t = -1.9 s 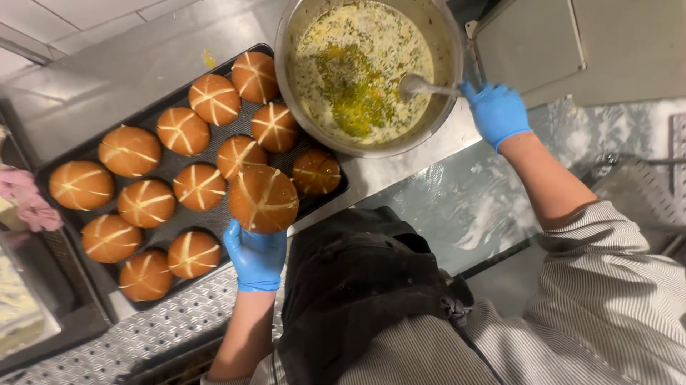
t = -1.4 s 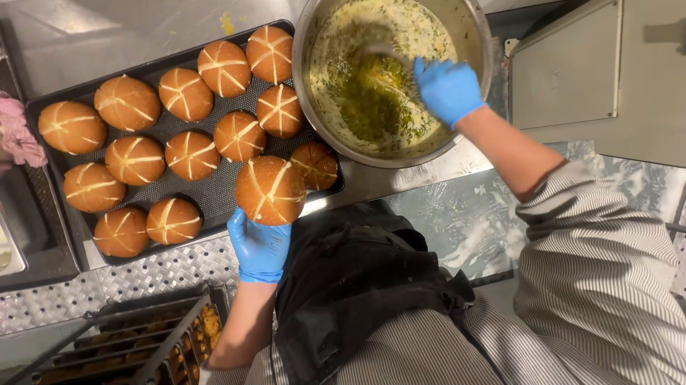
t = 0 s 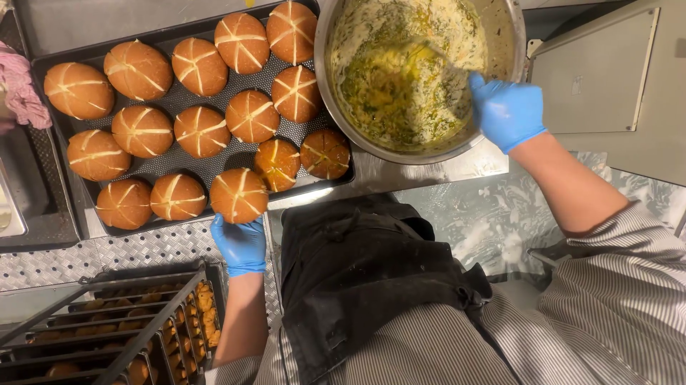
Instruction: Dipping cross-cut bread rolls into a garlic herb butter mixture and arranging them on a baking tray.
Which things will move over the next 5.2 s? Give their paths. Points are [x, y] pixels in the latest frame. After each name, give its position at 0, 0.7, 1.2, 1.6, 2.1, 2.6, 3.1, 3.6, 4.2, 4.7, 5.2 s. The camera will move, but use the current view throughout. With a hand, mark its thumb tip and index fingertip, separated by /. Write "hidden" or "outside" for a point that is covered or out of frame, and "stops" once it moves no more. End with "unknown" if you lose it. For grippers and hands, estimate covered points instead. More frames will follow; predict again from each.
metal spoon: [450, 71] [419, 124] [433, 55] [422, 120] [476, 64] [452, 98] [439, 118] [429, 125] [429, 127] [433, 109] [450, 82]
cross-cut bread roll: [239, 195] [230, 177] [234, 189] [249, 181] [242, 181] [230, 191] [230, 177] [231, 176] [231, 176] [231, 176] [233, 169]
left hand: [218, 214]/[227, 192] [212, 194]/[221, 173] [197, 205]/[216, 172] [213, 189]/[244, 152] [208, 194]/[233, 156] [209, 205]/[223, 183] [212, 192]/[221, 178] [195, 219]/[203, 212] [191, 212]/[205, 202] [217, 202]/[215, 194] [217, 180]/[225, 175]
right hand: [483, 92]/[476, 78] [438, 127]/[433, 131] [463, 88]/[458, 81] [438, 127]/[431, 128] [500, 92]/[501, 94] [475, 136]/[471, 125] [466, 162]/[457, 134] [453, 156]/[447, 139] [449, 169]/[442, 141] [460, 119]/[449, 121] [470, 110]/[466, 99]

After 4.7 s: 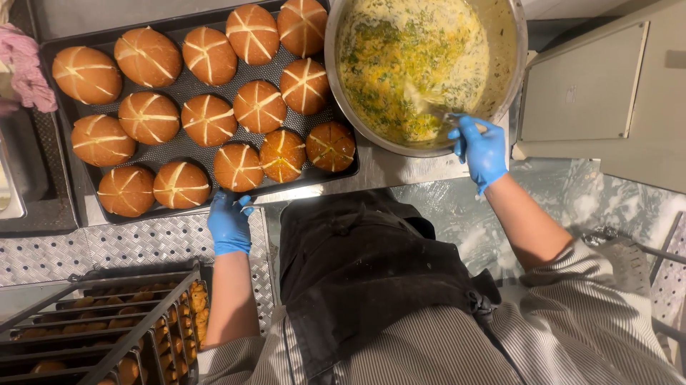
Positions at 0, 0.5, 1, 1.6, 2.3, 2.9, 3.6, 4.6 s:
metal spoon: [439, 109] [457, 82] [421, 101] [422, 131] [437, 130] [440, 129] [444, 129] [456, 117]
cross-cut bread roll: [238, 167] [238, 163] [229, 169] [259, 156] [411, 96] [421, 100] [400, 86] [396, 95]
left hand: [221, 196]/[219, 187] [221, 173]/[229, 170] [209, 187]/[218, 162] [215, 166]/[244, 128] [408, 121]/[419, 73] [417, 126]/[427, 79] [389, 81]/[377, 61] [389, 116]/[399, 85]
right hand: [465, 120]/[454, 122] [476, 111]/[472, 99] [442, 106]/[431, 105] [452, 140]/[443, 140] [465, 141]/[454, 141] [467, 138]/[456, 139] [477, 143]/[467, 141] [466, 143]/[464, 129]

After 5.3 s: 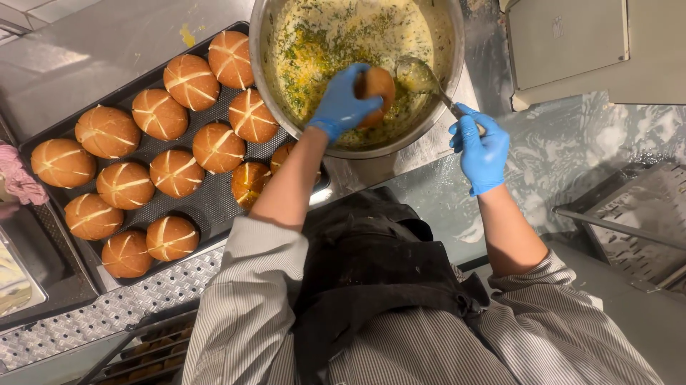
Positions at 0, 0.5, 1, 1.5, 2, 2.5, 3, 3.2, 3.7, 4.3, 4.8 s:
metal spoon: [442, 96] [452, 56] [384, 55] [442, 59] [392, 107] [391, 106] [389, 65] [394, 28] [388, 104] [445, 87] [450, 87]
cross-cut bread roll: [373, 94] [345, 82] [251, 157] [241, 176] [256, 142] [278, 97] [261, 100] [256, 102] [259, 110] [343, 98] [329, 85]
left hand: [379, 102]/[368, 68] [317, 84]/[339, 72] [222, 171]/[241, 145] [215, 190]/[231, 166] [227, 154]/[247, 131] [245, 106]/[265, 82] [230, 111]/[249, 91] [226, 114]/[246, 93] [230, 120]/[253, 95] [344, 115]/[340, 73] [331, 86]/[320, 62]
right hand: [463, 119]/[456, 109] [480, 72]/[469, 68] [410, 53]/[403, 56] [462, 55]/[458, 57] [420, 97]/[415, 103] [412, 115]/[404, 113] [415, 68]/[404, 72] [410, 44]/[403, 37] [418, 94]/[409, 100] [475, 101]/[464, 99] [482, 103]/[469, 100]

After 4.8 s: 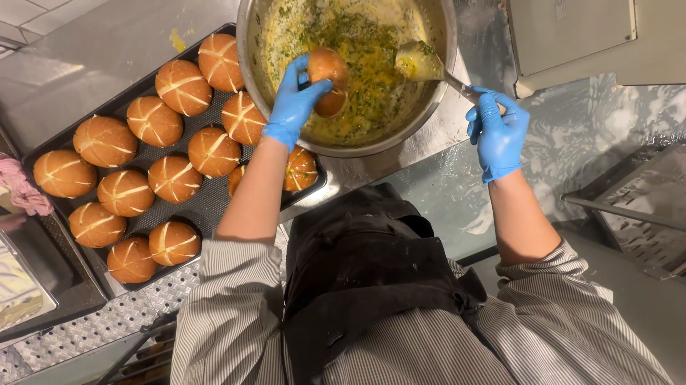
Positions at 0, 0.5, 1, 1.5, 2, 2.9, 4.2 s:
metal spoon: [450, 80] [448, 82] [445, 85] [433, 80] [424, 80] [415, 103] [408, 111]
cross-cut bread roll: [327, 82] [337, 71] [299, 86] [205, 214] [220, 211] stops
cross-cut bread roll: [174, 243] [174, 243] [174, 243] [174, 243] [174, 243] [176, 226] [153, 249]
left hand: [329, 83]/[317, 59] [329, 73]/[322, 47] [274, 101]/[295, 75] [194, 232]/[201, 211] [216, 235]/[216, 225] [167, 245]/[179, 231] [132, 280]/[146, 218]
right hand: [484, 95]/[471, 93] [480, 95]/[468, 92] [480, 96]/[467, 96] [474, 82]/[463, 85] [468, 81]/[458, 85] [439, 141]/[431, 123] [445, 112]/[435, 111]

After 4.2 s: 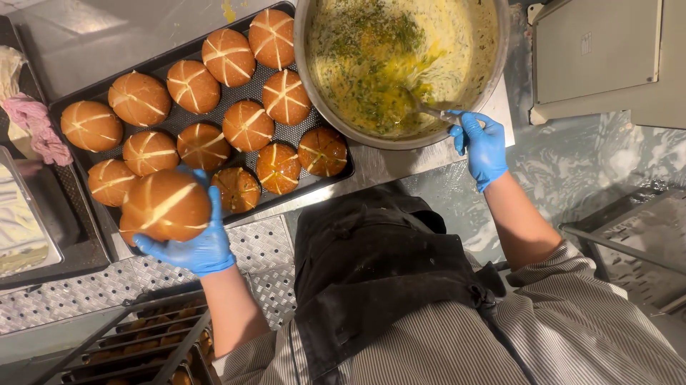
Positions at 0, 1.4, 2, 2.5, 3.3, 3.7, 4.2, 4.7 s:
metal spoon: [429, 110] [464, 87] [468, 88] [468, 91] stops
cross-cut bread roll: [167, 206] [374, 84] [380, 83] [366, 59] [384, 76] [385, 91] [382, 85] [374, 84]
left hand: [135, 239]/[157, 179] [372, 105]/[372, 69] [381, 103]/[375, 66] [338, 53]/[359, 49] [389, 94]/[383, 49] [378, 102]/[413, 73] [369, 96]/[392, 60] [367, 105]/[381, 55]
right hand: [466, 116]/[455, 114] [491, 100]/[479, 97] stops

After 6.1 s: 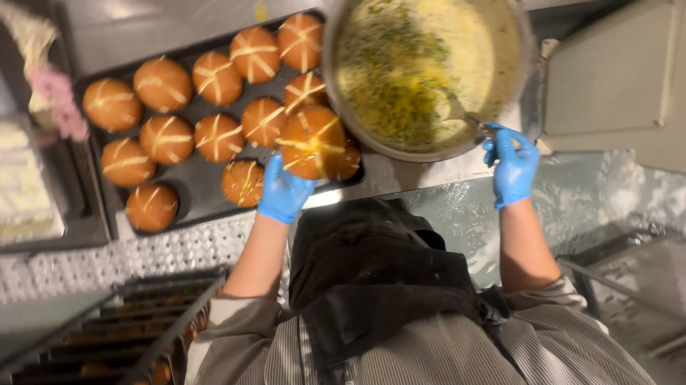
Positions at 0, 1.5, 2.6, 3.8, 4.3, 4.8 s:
metal spoon: [469, 119] [460, 113] [473, 77] [388, 86] [433, 103] [459, 119]
cross-cut bread roll: [312, 142] [178, 206] stops
cross-cut bread roll: [151, 207] [167, 204] [152, 203] [204, 172] [309, 115] [381, 126]
left hand: [278, 152]/[300, 135] [161, 224]/[167, 212] [128, 223]/[142, 193] [231, 183]/[204, 144] [293, 135]/[300, 104] [373, 147]/[388, 102]
right hand: [501, 131]/[489, 127] [490, 122]/[482, 122] [513, 74]/[490, 77] [413, 94]/[400, 89] [467, 114]/[453, 108] [491, 126]/[477, 120]

